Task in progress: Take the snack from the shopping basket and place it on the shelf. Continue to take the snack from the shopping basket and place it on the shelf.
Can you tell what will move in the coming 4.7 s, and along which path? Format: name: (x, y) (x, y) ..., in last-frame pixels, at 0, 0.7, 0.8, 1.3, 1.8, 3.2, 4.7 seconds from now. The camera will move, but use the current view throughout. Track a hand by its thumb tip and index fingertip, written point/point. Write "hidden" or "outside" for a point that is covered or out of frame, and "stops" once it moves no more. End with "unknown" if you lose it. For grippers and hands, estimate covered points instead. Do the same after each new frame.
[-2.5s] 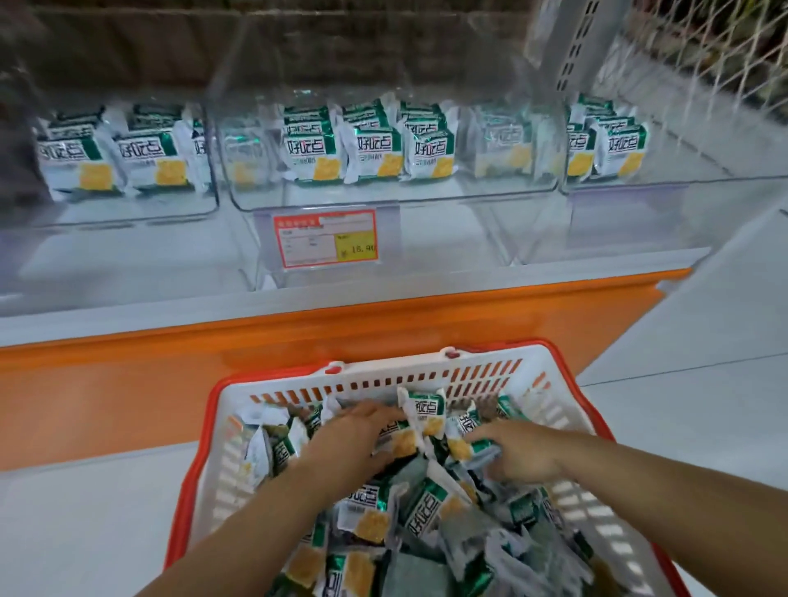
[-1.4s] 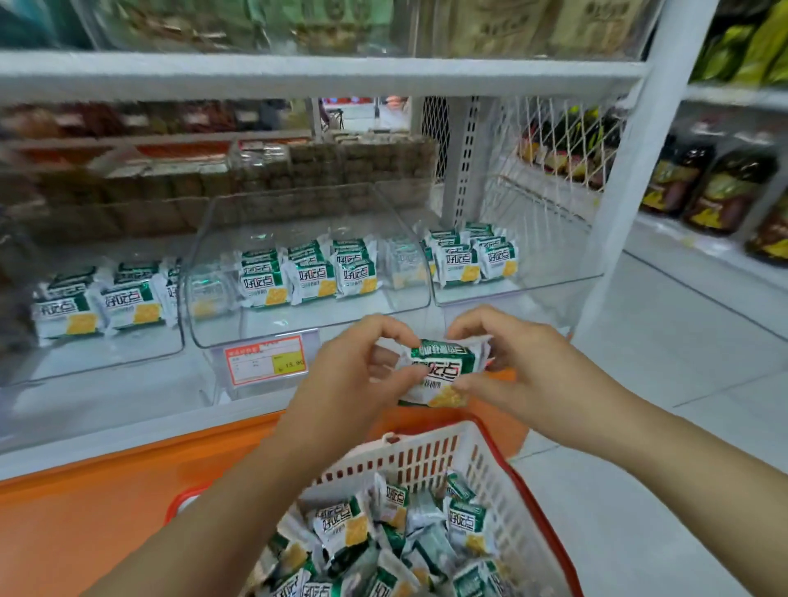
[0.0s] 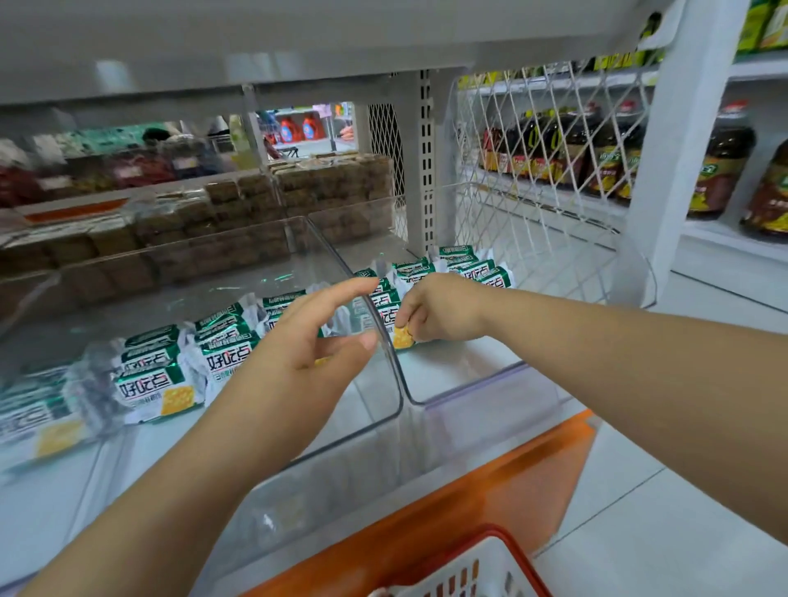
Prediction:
green and white snack packet: (406, 322) (442, 312) stops
green and white snack packet: outside outside outside outside outside (309, 356) (306, 358)
left hand: (382, 329)/(396, 282) (334, 591)/(371, 544) outside outside outside (294, 356)/(290, 325) outside
right hand: (414, 331)/(397, 328) (395, 584)/(375, 587) outside outside outside (398, 473)/(388, 370) outside

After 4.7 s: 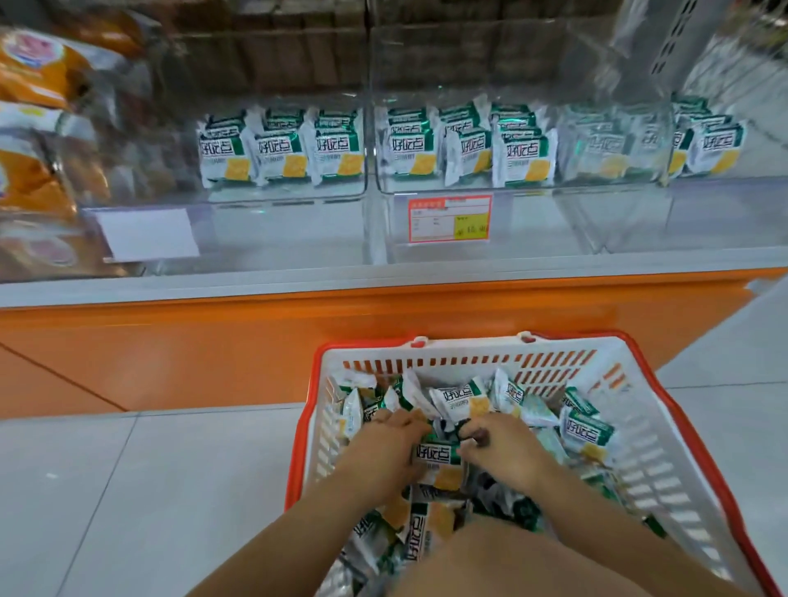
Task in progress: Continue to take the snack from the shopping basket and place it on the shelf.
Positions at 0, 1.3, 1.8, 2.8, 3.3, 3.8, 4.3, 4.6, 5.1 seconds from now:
green and white snack packet: (438, 464) (487, 165) (467, 165) stops
green and white snack packet: (461, 401) (461, 401) (461, 401) (461, 401) (462, 403) (453, 395) (478, 286) (491, 172) (416, 162)
left hand: (422, 462)/(430, 417) (477, 160)/(471, 142) (454, 155)/(453, 135) (398, 299)/(416, 287) (391, 454)/(405, 412) (394, 459)/(406, 413) (462, 297)/(458, 264) (501, 172)/(502, 121) (414, 142)/(408, 125)
right hand: (457, 435)/(454, 425) (602, 237)/(621, 173) (594, 249)/(613, 182) (481, 385)/(472, 368) (471, 424)/(482, 390) (454, 400)/(470, 414) (487, 294)/(487, 294) (539, 191)/(554, 121) (543, 173)/(533, 165)

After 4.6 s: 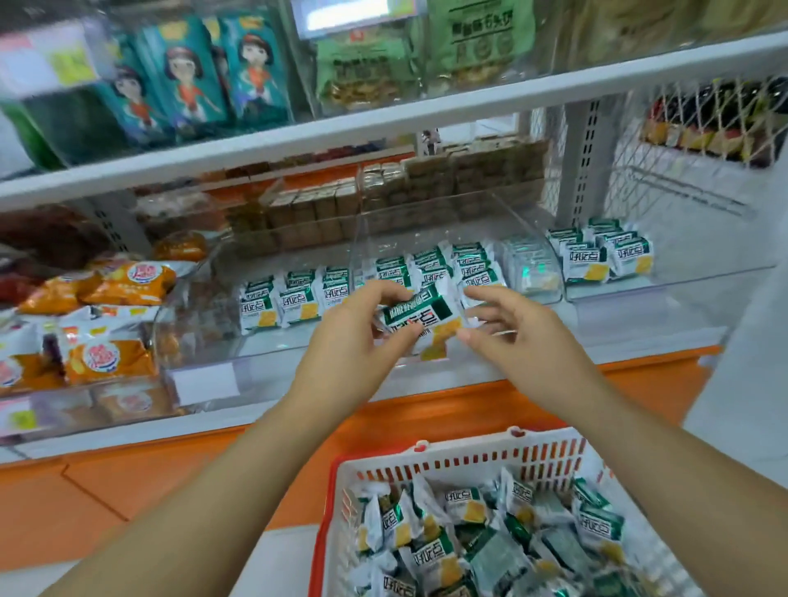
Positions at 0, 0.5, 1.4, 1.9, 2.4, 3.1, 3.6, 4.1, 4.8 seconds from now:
green and white snack packet: (422, 320) (397, 297) hidden hidden hidden hidden (392, 302) stops
green and white snack packet: hidden hidden hidden hidden hidden hidden hidden (474, 536) (379, 488)
left hand: (424, 323)/(416, 297) (391, 286)/(386, 274) (438, 306)/(457, 276) (454, 289)/(431, 270) (442, 290)/(434, 270) (430, 298)/(451, 273) (355, 409)/(370, 395) (347, 529)/(359, 500) (335, 478)/(348, 465)
right hand: (454, 329)/(455, 286) (473, 306)/(469, 298) (472, 309)/(473, 314) (474, 309)/(473, 314) (474, 308)/(472, 313) (475, 309)/(472, 307) (449, 440)/(445, 439) (477, 559)/(458, 526) (380, 501)/(368, 476)

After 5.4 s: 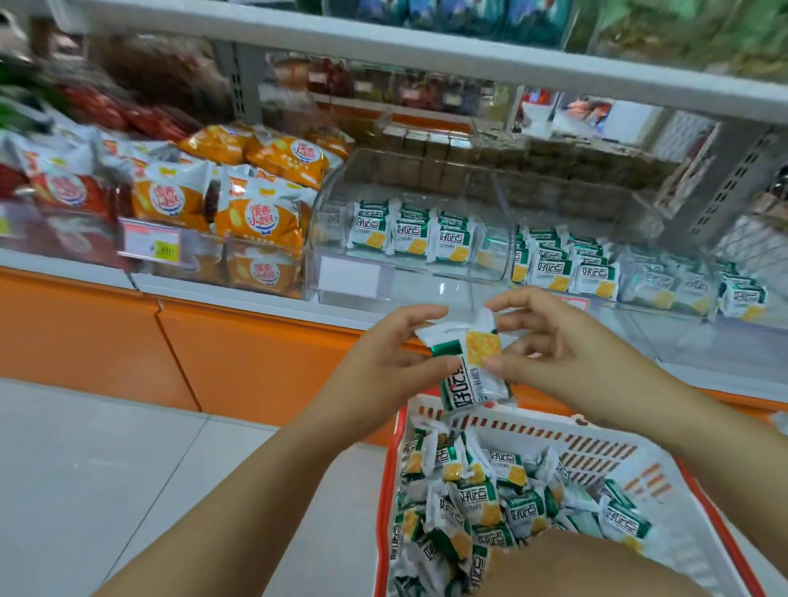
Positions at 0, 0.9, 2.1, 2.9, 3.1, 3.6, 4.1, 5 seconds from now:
green and white snack packet: (468, 363) (450, 246) stops
green and white snack packet: (448, 523) (448, 523) (448, 523) (448, 469) (434, 398) (411, 229) (408, 243) (408, 245)
left hand: (458, 361)/(453, 311) (443, 242)/(445, 229) (403, 419)/(408, 402) (418, 436)/(419, 421) (436, 404)/(434, 372) (352, 259)/(353, 240) (354, 261)/(356, 250) (377, 394)/(386, 381)
right hand: (476, 366)/(474, 315) (506, 236)/(499, 213) (473, 465)/(467, 459) (443, 476)/(442, 448) (430, 404)/(426, 377) (421, 236)/(428, 219) (414, 246)/(416, 232) (425, 357)/(421, 355)

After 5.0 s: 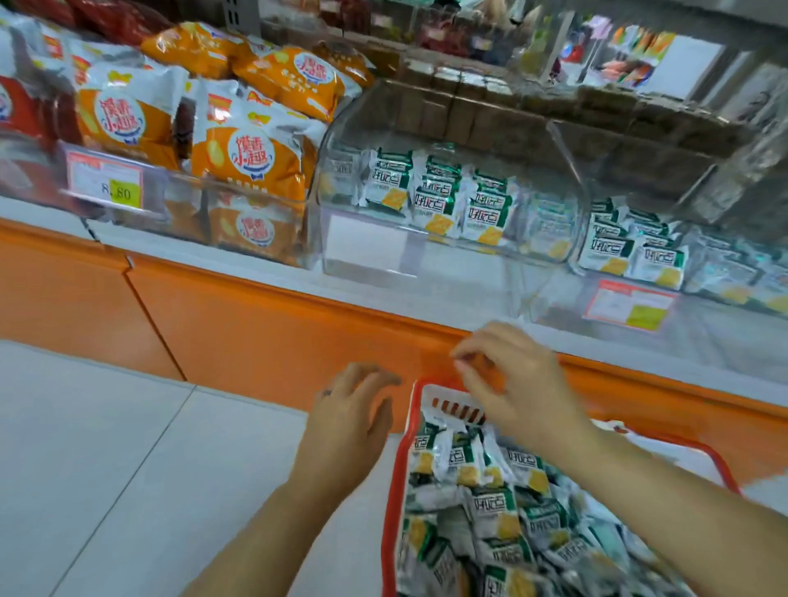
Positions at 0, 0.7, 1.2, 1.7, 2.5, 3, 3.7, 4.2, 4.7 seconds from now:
green and white snack packet: (435, 497) (443, 483) (456, 393) (430, 190) (383, 196) (386, 187) stops
green and white snack packet: (462, 459) (462, 459) (462, 459) (462, 459) (462, 459) (462, 459) (462, 459) (460, 466) (479, 433)
left hand: (389, 394)/(402, 379) (414, 455)/(427, 420) (446, 418)/(445, 377) (347, 241)/(353, 205) (355, 230)/(352, 212) (349, 233)/(350, 213) (406, 446)/(417, 425) (413, 474)/(428, 443) (451, 445)/(449, 418)
right hand: (458, 358)/(451, 354) (454, 475)/(439, 454) (481, 401)/(475, 368) (442, 202)/(461, 176) (393, 206)/(395, 179) (446, 244)/(431, 228) (485, 445)/(470, 434) (457, 469)/(454, 439) (495, 420)/(495, 407)

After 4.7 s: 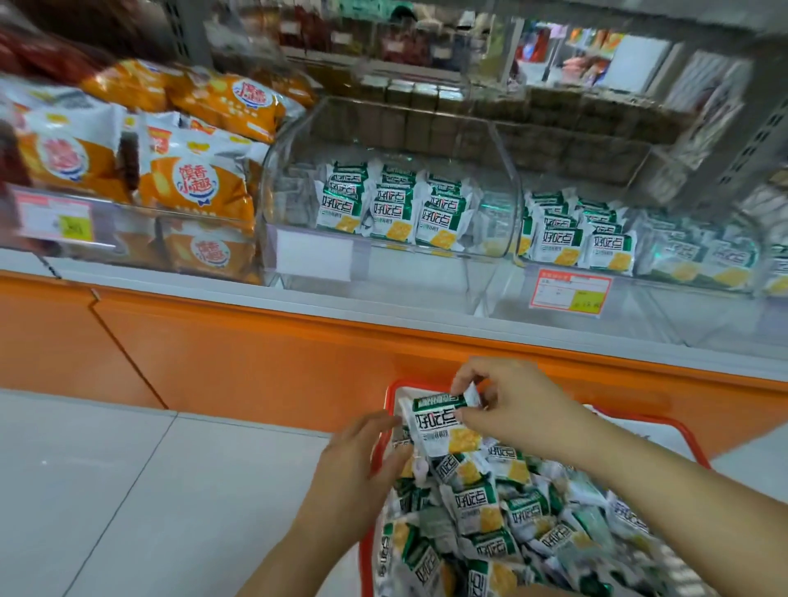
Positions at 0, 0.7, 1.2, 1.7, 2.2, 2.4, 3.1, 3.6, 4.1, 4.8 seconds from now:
green and white snack packet: (441, 425) (353, 194) (334, 216) stops
green and white snack packet: (474, 505) (474, 505) (474, 505) (474, 505) (474, 505) (471, 503) (467, 486) (428, 247) (389, 224) (388, 224)
left hand: (415, 440)/(415, 414) (278, 269)/(274, 226) (291, 247)/(287, 220) (308, 312)/(298, 274) (379, 447)/(387, 422) (380, 449)/(390, 424) (393, 442)/(404, 419) (424, 254)/(436, 215) (379, 226)/(384, 207) (394, 193)/(393, 175)
right hand: (453, 411)/(451, 398) (362, 193)/(369, 169) (349, 223)/(344, 199) (369, 225)/(357, 222) (466, 468)/(455, 441) (481, 504)/(461, 456) (471, 484)/(464, 460) (470, 238)/(461, 189) (479, 231)/(476, 209) (480, 228)/(479, 199)

